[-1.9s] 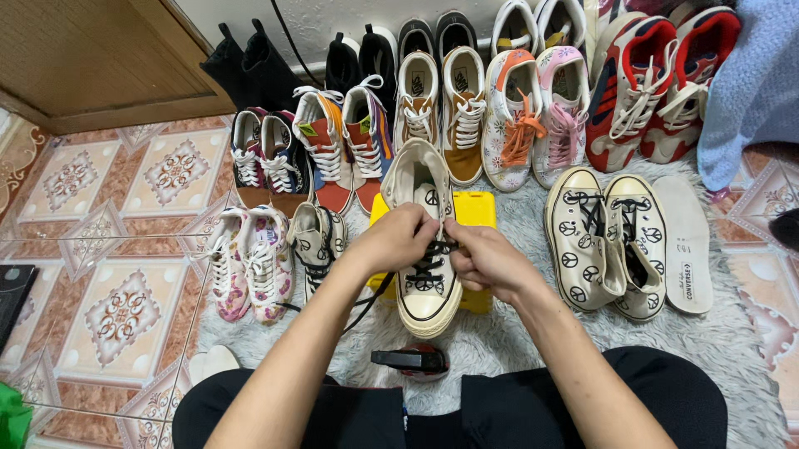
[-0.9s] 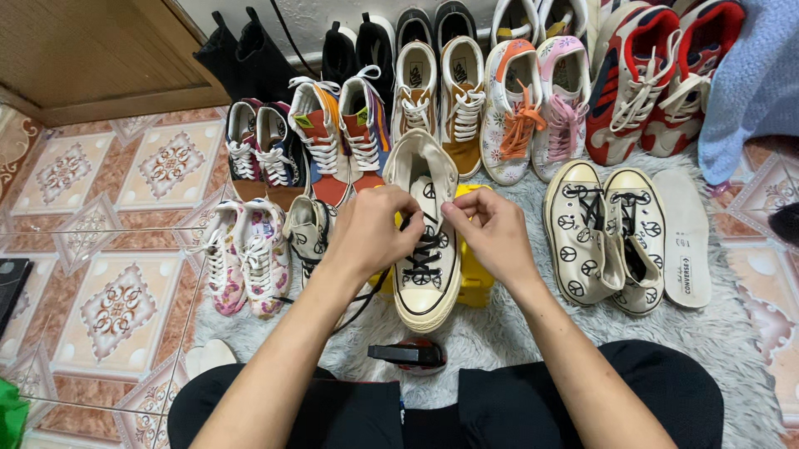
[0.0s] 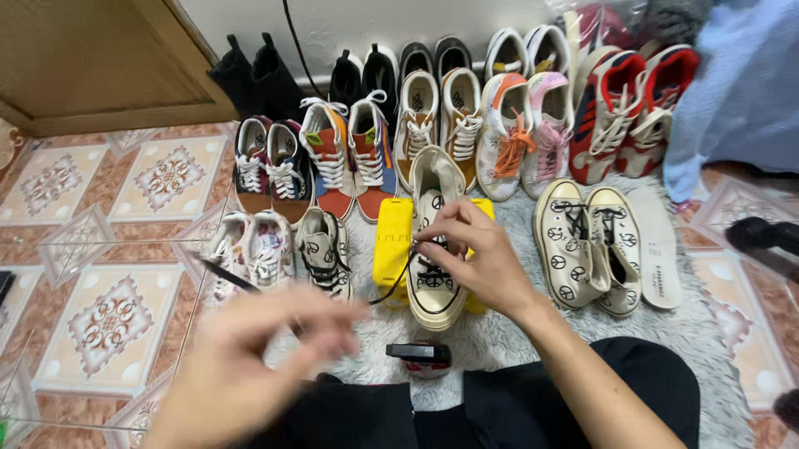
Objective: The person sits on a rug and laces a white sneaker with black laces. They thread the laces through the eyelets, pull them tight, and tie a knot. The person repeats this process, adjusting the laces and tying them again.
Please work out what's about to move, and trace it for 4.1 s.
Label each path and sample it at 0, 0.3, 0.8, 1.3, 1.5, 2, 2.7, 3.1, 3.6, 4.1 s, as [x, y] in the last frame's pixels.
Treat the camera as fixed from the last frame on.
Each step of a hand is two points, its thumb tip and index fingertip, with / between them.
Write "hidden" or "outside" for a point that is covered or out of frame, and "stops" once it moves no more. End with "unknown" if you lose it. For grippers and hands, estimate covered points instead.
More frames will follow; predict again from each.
black shoelace: [429, 259] [427, 264] [437, 262] [427, 256] [418, 258] [412, 266] [401, 278] [387, 293] [410, 265] [422, 255]
left hand: [340, 336]/[365, 316] [387, 416]/[403, 390] [422, 263]/[420, 261] [228, 301]/[253, 296] [120, 321]/[149, 349] [35, 341]/[71, 336] [47, 324]/[39, 310] [48, 272]/[33, 258] [376, 339]/[389, 321] [36, 303]/[54, 300]
right hand: [421, 249]/[414, 236] [502, 321]/[485, 325] [470, 285]/[481, 270] [519, 243]/[502, 255] [583, 231]/[568, 249] [784, 216]/[785, 192] outside outside [412, 335]/[407, 316] [437, 310]/[437, 307]

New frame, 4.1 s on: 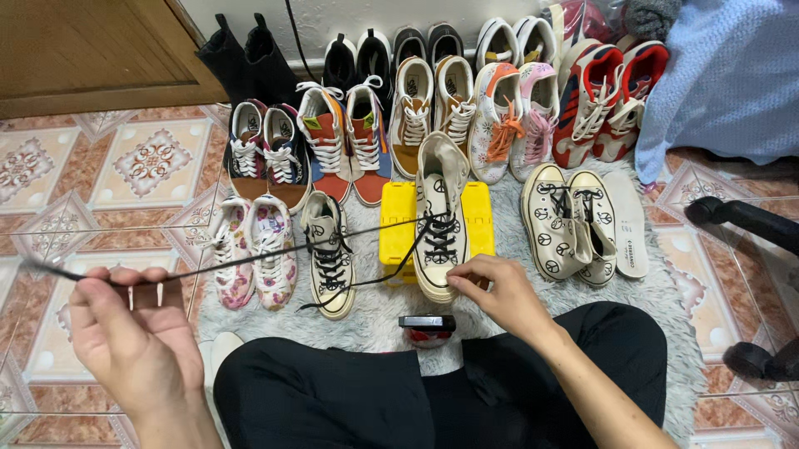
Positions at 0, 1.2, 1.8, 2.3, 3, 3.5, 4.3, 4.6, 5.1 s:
left hand: [92, 282]/[105, 280] [418, 203]/[419, 201] [422, 200]/[423, 200] [421, 197]/[419, 196] [418, 202]/[421, 199] [417, 199]/[418, 196] [422, 204]/[426, 202] [423, 201]/[425, 198] [437, 194]/[428, 202]
right hand: [449, 282]/[448, 280] [434, 201]/[422, 193] [437, 200]/[428, 196] [431, 201]/[427, 201] [434, 197]/[425, 192] [436, 203]/[426, 194] [433, 206]/[428, 195] [431, 207]/[427, 196] [440, 204]/[435, 201]

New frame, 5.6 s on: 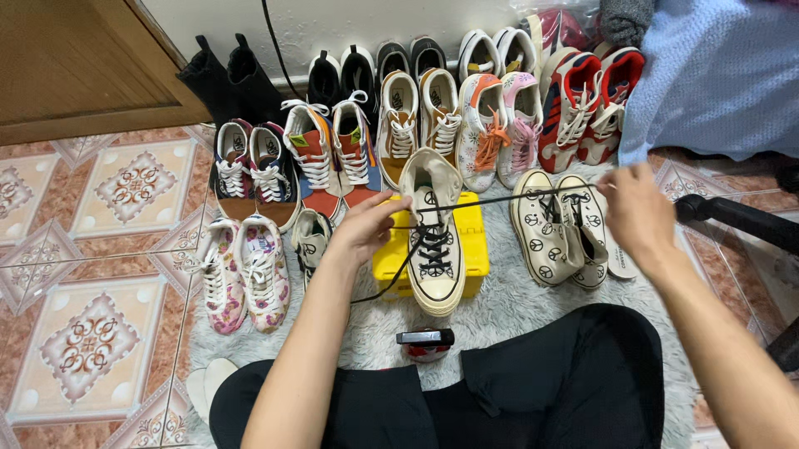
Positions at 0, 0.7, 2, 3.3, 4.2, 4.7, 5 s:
left hand: [410, 203]/[397, 193] [436, 214]/[403, 194] [422, 261]/[420, 274] [180, 346]/[177, 344] [483, 292]/[485, 269] [373, 335]/[393, 317] [407, 300]/[422, 283]
right hand: [604, 193]/[604, 187] [609, 215]/[611, 215] outside/[211, 406] [478, 236]/[475, 232] [538, 249]/[530, 252] [497, 261]/[486, 260] [438, 353]/[417, 346]

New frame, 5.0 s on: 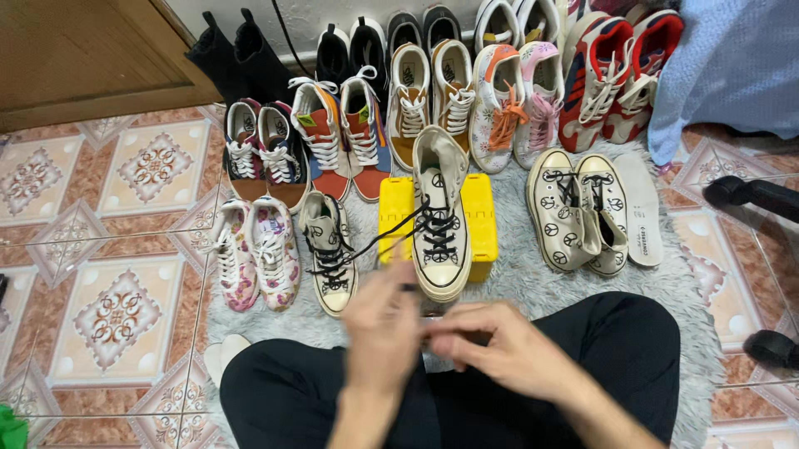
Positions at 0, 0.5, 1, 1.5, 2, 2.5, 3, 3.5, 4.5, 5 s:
black shoelace: [436, 229] [439, 229] [458, 239] [443, 238] [443, 233] [440, 236] [433, 225] [451, 229] [441, 230] [437, 233]
left hand: [404, 288]/[420, 272] [557, 265]/[562, 212] [457, 214]/[447, 189] [446, 227]/[455, 196] [444, 204]/[456, 192] [447, 200]/[448, 198] [180, 141]/[182, 135] [458, 334]/[463, 328] [419, 204]/[422, 204] [429, 236]/[416, 213]
right hand: [433, 344]/[414, 336] [595, 203]/[576, 204] [478, 205]/[475, 194] [475, 210]/[472, 203] [465, 199]/[462, 186] [458, 192]/[476, 165] [464, 179]/[469, 190] [436, 219]/[425, 199] [462, 227]/[448, 190] [453, 222]/[449, 204]

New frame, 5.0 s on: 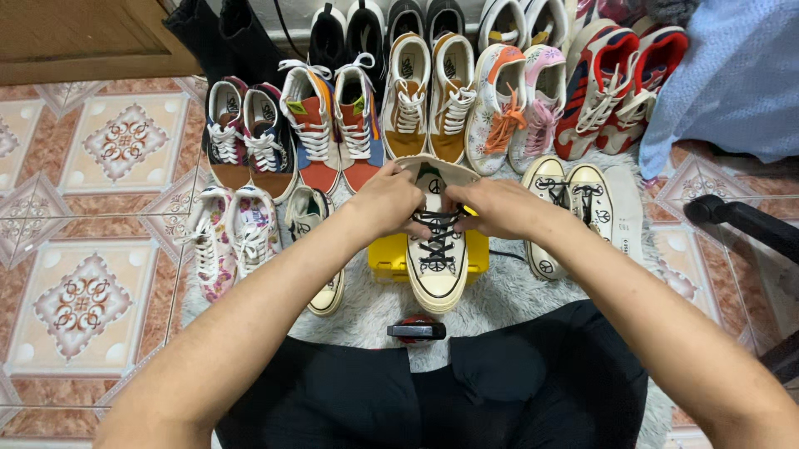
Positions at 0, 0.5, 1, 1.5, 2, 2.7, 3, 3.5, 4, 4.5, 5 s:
left hand: [427, 240]/[414, 214] [423, 230]/[431, 216] [431, 230]/[428, 225] [425, 240]/[430, 222] [411, 242]/[416, 210] [421, 229]/[420, 217] [420, 233]/[420, 215] [420, 225]/[418, 219] [414, 239]/[424, 206] [412, 237]/[416, 215] [416, 235]/[420, 224]
right hand: [455, 230]/[452, 211] [460, 235]/[448, 224] [458, 225]/[456, 229] [452, 229]/[454, 227] [464, 227]/[457, 207] [460, 224]/[451, 217] [455, 226]/[451, 219] [453, 227]/[456, 225] [463, 245]/[453, 216] [459, 236]/[453, 219] [453, 232]/[446, 225]

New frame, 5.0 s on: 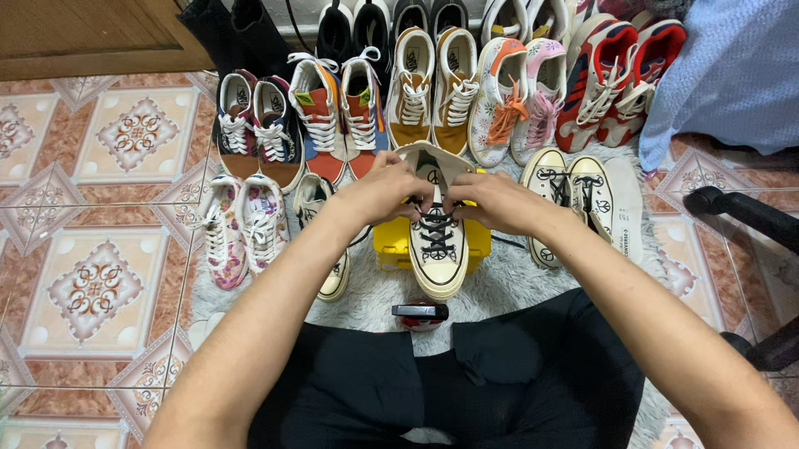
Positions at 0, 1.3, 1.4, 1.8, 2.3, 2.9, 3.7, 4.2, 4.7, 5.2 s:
left hand: [418, 220]/[422, 208] [410, 223]/[423, 194] [408, 223]/[421, 192] [403, 215]/[414, 199] [412, 211]/[416, 200] [412, 201]/[419, 191] [415, 197]/[417, 199] [417, 210]/[417, 206] [397, 213]/[410, 195] [394, 204]/[420, 188]
right hand: [454, 215]/[448, 209] [457, 225]/[454, 202] [456, 224]/[456, 207] [448, 216]/[454, 210] [450, 217]/[448, 210] [454, 212]/[452, 197] [459, 196]/[454, 191] [455, 198]/[448, 193] [461, 232]/[451, 197] [463, 217]/[447, 197]

